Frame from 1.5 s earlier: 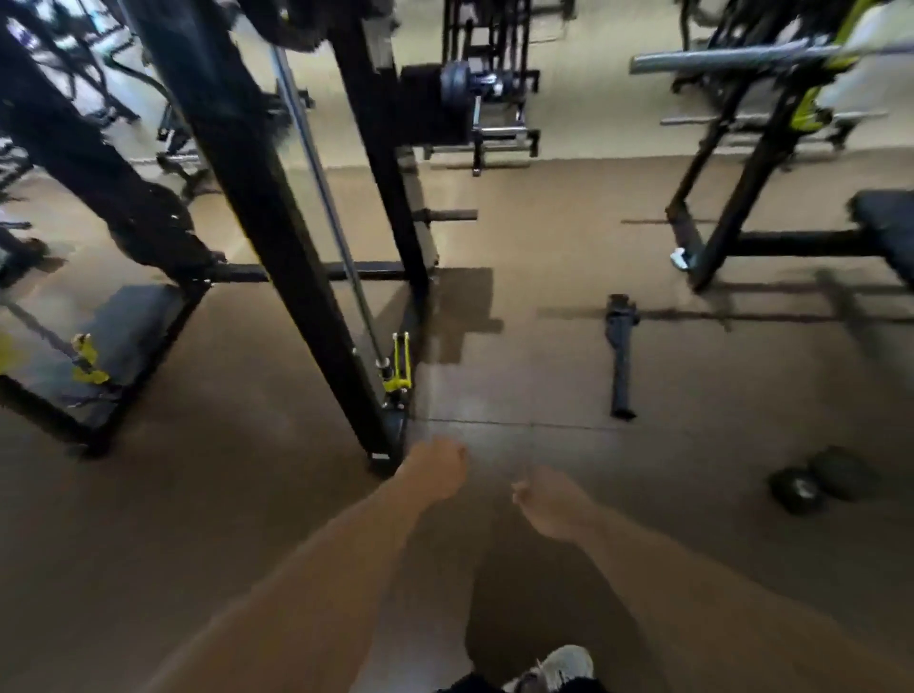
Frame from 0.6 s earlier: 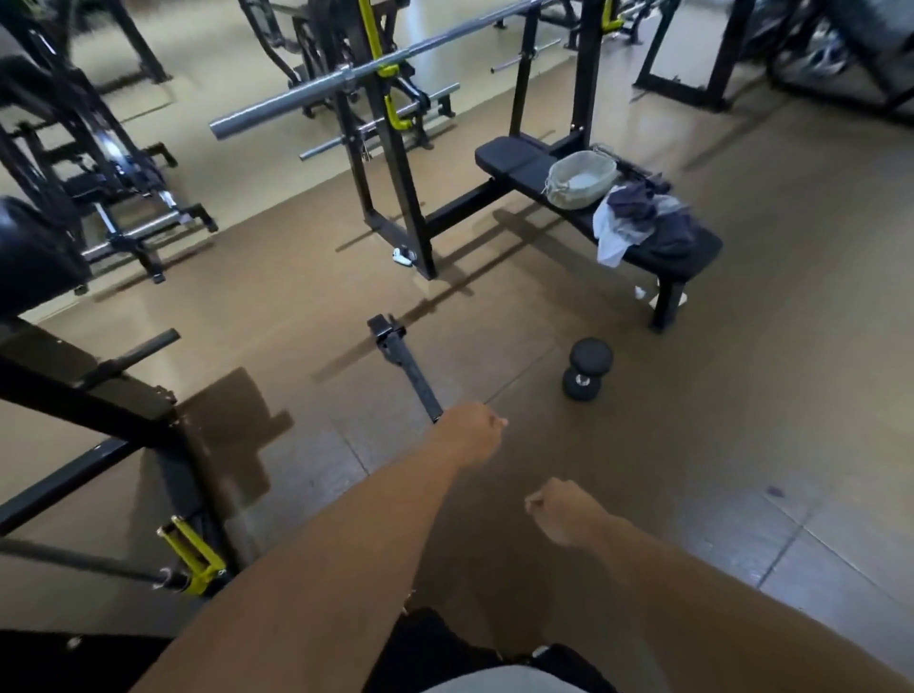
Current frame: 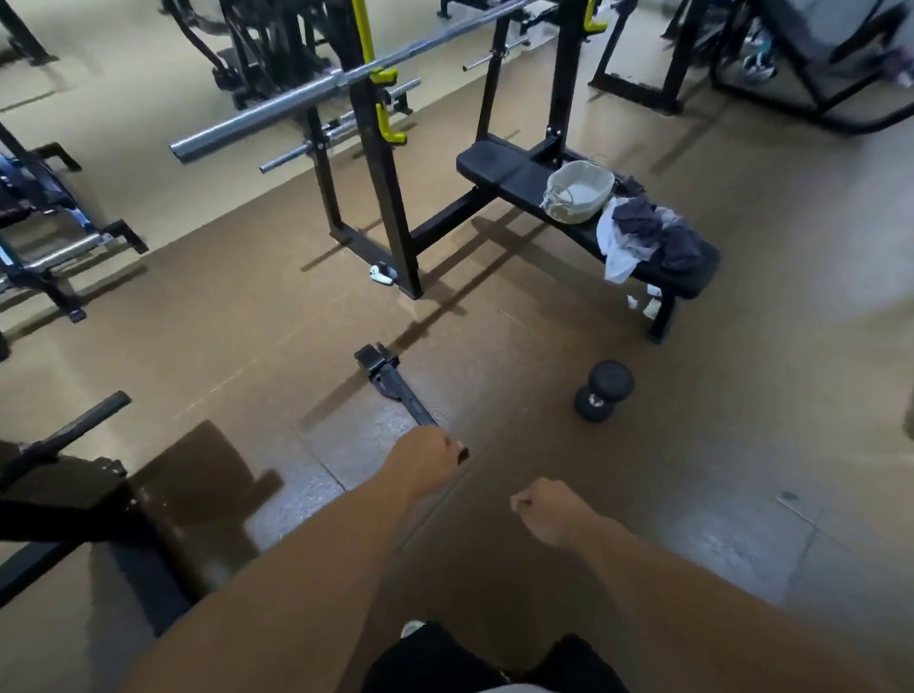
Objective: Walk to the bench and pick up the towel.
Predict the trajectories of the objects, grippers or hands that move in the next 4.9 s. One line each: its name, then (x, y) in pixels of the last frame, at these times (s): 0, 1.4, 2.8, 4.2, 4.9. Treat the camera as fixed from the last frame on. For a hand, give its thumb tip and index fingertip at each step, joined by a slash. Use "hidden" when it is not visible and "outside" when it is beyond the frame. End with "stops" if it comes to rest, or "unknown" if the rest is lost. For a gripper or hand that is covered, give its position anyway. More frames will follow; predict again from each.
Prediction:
left hand: (454, 437)/(446, 455) outside (650, 263)/(629, 275) (524, 120)/(513, 132) (599, 135)/(589, 145)
right hand: (521, 500)/(518, 512) outside (687, 270)/(679, 278) (560, 141)/(554, 152) (607, 161)/(605, 171)

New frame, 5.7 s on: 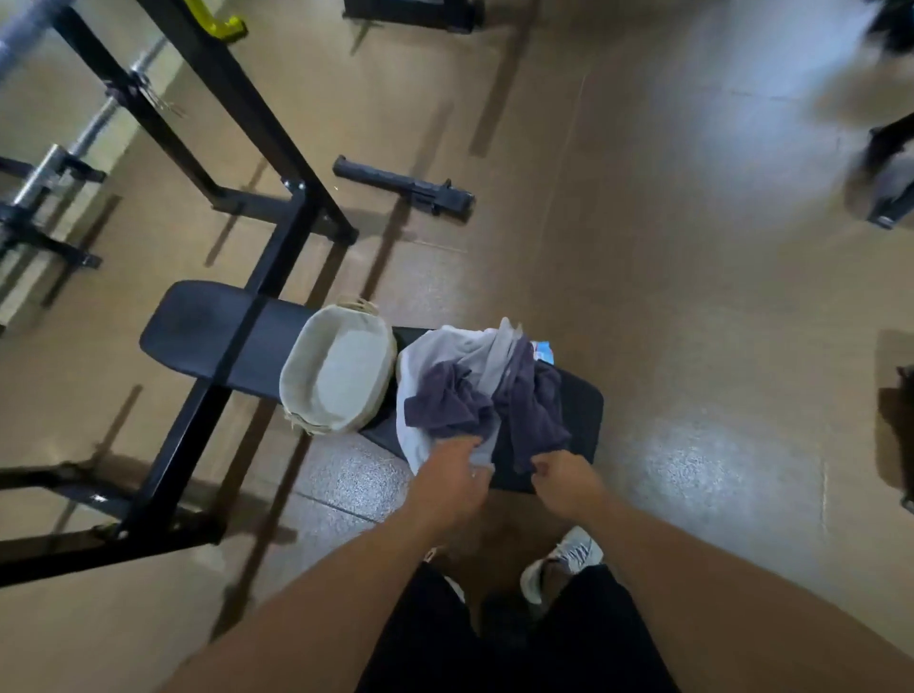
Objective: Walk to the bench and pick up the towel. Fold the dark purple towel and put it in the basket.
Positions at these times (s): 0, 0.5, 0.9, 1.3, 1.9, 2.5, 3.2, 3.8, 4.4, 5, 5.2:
dark purple towel: (448, 400) (448, 400) (448, 400) (449, 399) (456, 435) (503, 436) (492, 431) (474, 451) (474, 419) (479, 442) (490, 448)
left hand: (488, 464)/(475, 436) (448, 389)/(432, 364) (448, 388)/(430, 361) (445, 423)/(428, 394) (444, 433)/(441, 417) (428, 405)/(412, 386) (435, 393)/(441, 378) (421, 378)/(416, 392) (404, 385)/(401, 397) (462, 413)/(455, 399) (463, 410)/(458, 417)
right hand: (537, 472)/(534, 480) (464, 396)/(463, 365) (462, 391)/(454, 365) (474, 405)/(463, 386) (463, 420)/(454, 421) (506, 387)/(511, 364) (490, 383)/(493, 379) (469, 427)/(477, 415) (519, 379)/(518, 379) (464, 414)/(468, 411) (461, 412)/(464, 410)

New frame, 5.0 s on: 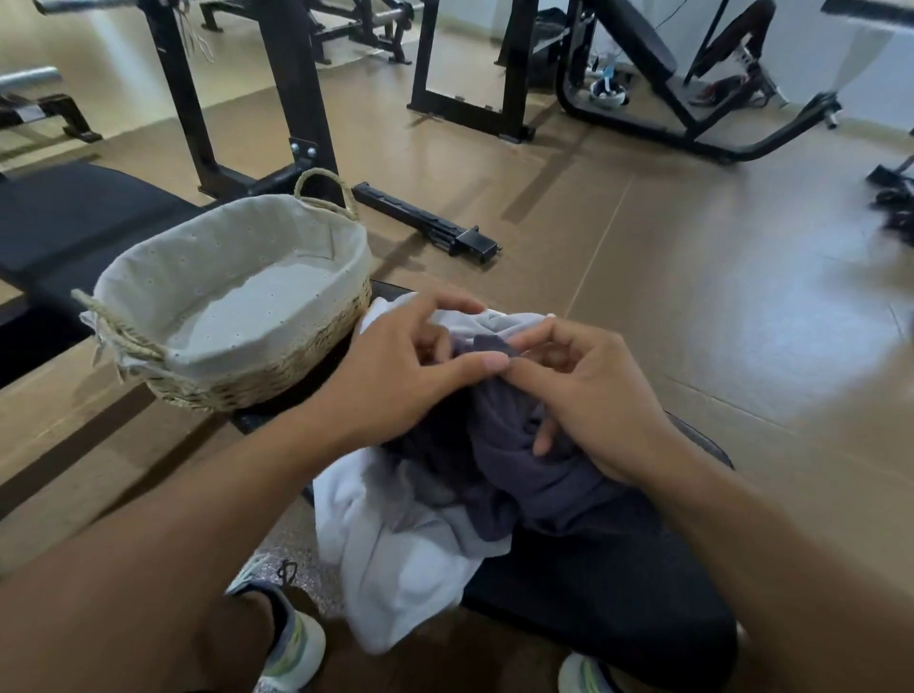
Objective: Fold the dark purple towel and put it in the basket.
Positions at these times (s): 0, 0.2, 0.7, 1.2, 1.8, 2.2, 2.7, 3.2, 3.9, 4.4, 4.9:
dark purple towel: (514, 450) (541, 467) (511, 451) (493, 457) (510, 471) (516, 469) (519, 477) (525, 480) (523, 496) (521, 504) (464, 448)
left hand: (495, 354)/(483, 323) (496, 349)/(483, 361) (428, 293)/(411, 308) (443, 318)/(458, 302) (476, 349)/(500, 336) (488, 351)/(504, 348) (494, 351)/(511, 353) (508, 375)/(516, 332) (500, 370)/(488, 364) (466, 291)/(454, 297) (389, 218)/(382, 217)
right hand: (498, 360)/(507, 358) (491, 352)/(501, 347) (598, 348)/(587, 345) (516, 397)/(469, 390) (507, 382)/(497, 360) (509, 356)/(505, 347) (505, 368)/(507, 360) (504, 374)/(510, 347) (513, 381)/(521, 376) (488, 402)/(562, 381) (583, 396)/(558, 354)

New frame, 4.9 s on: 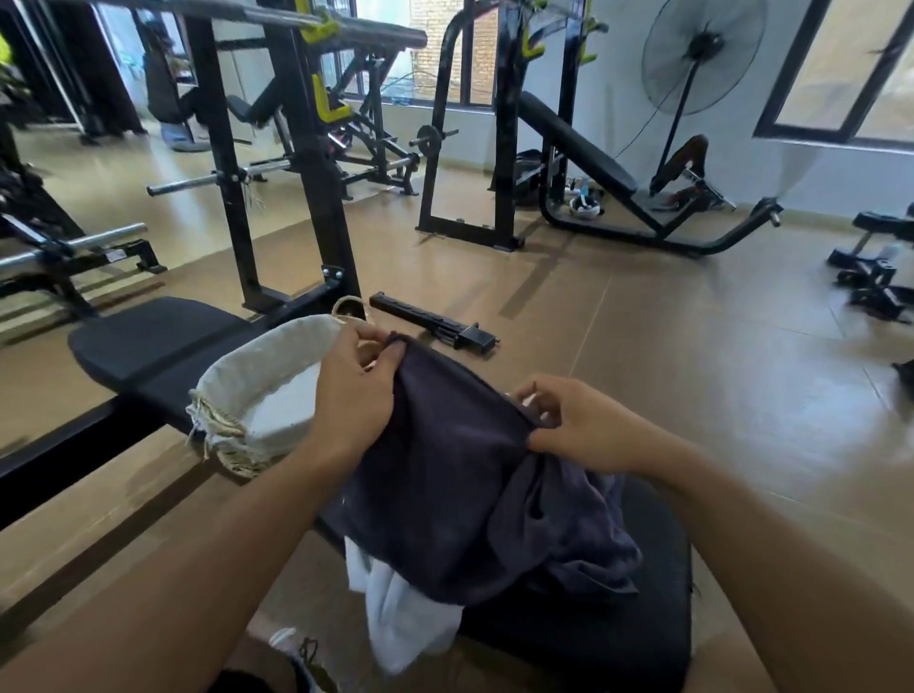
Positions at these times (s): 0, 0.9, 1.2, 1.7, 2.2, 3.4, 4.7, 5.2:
dark purple towel: (450, 479) (442, 507) (448, 497) (454, 485) (462, 445) (483, 483) (471, 515) (473, 514)
left hand: (400, 337)/(395, 336) (404, 382)/(406, 381) (386, 378)/(388, 377) (380, 375)/(381, 378) (349, 317)/(355, 323) (399, 357)/(408, 359) (472, 434)/(465, 430) (483, 439)/(473, 437)
right hand: (528, 442)/(508, 414) (531, 490)/(542, 486) (558, 455)/(588, 447) (573, 451)/(568, 436) (601, 351)/(609, 348) (584, 378)/(582, 363) (475, 441)/(485, 408) (474, 446)/(485, 409)

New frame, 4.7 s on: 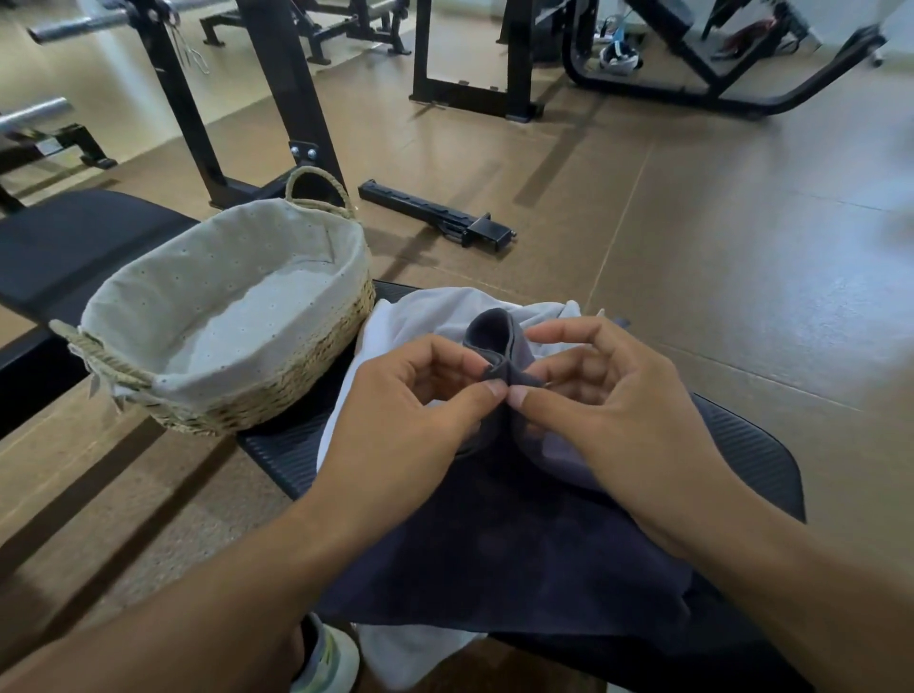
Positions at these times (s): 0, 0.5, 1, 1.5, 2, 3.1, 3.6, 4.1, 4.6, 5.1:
dark purple towel: (507, 522) (510, 525) (507, 527) (498, 523) (516, 545) (583, 465) hidden (492, 470) (497, 483) (499, 486)
left hand: (502, 384)/(490, 379) (524, 396)/(506, 393) (462, 382)/(504, 402) (470, 380)/(496, 297) (543, 432)/(507, 403) (578, 53)/(390, 147) unknown
right hand: (508, 396)/(525, 340) (508, 405)/(527, 344) (486, 422)/(516, 343) (526, 414)/(533, 334) (573, 404)/(590, 338) (742, 110)/(710, 109) unknown

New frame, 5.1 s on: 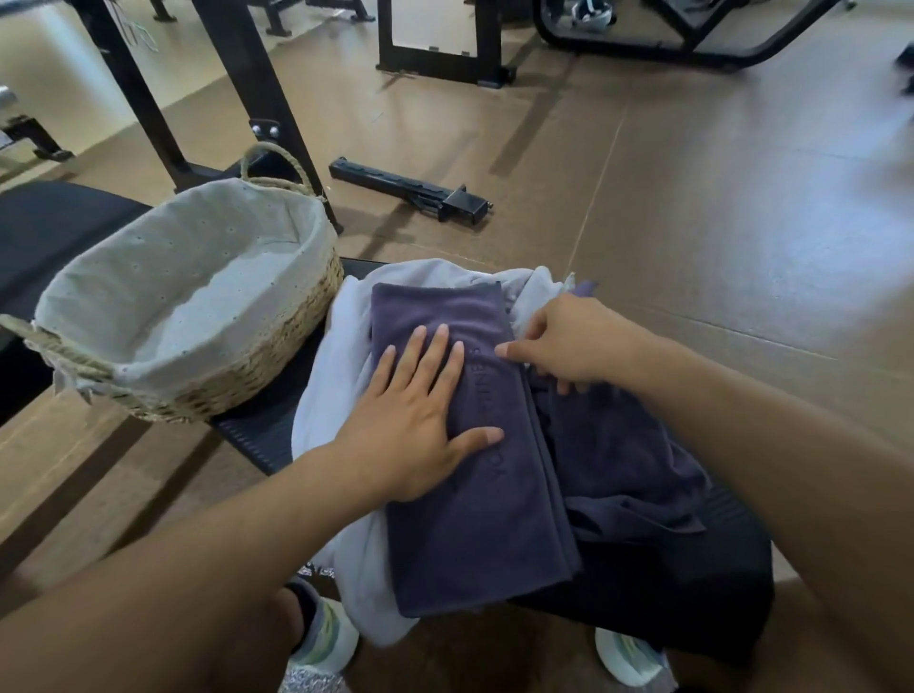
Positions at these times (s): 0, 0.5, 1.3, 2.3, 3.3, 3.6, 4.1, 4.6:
dark purple towel: (471, 450) (472, 450) (439, 449) (497, 433) (514, 437) (514, 437) (523, 432) (522, 434)
left hand: (496, 428)/(458, 336) (505, 430)/(462, 330) (447, 377)/(454, 349) (360, 409)/(391, 404) (371, 387)/(348, 378) (373, 370)/(345, 370) (387, 347)/(367, 349) (411, 365)/(375, 362)
right hand: (497, 345)/(536, 371) (489, 368)/(520, 358) (490, 334)/(466, 288) (559, 414)/(570, 380) (615, 384)/(641, 370) (627, 367)/(662, 367) (645, 357)/(678, 357) (614, 374)/(619, 375)

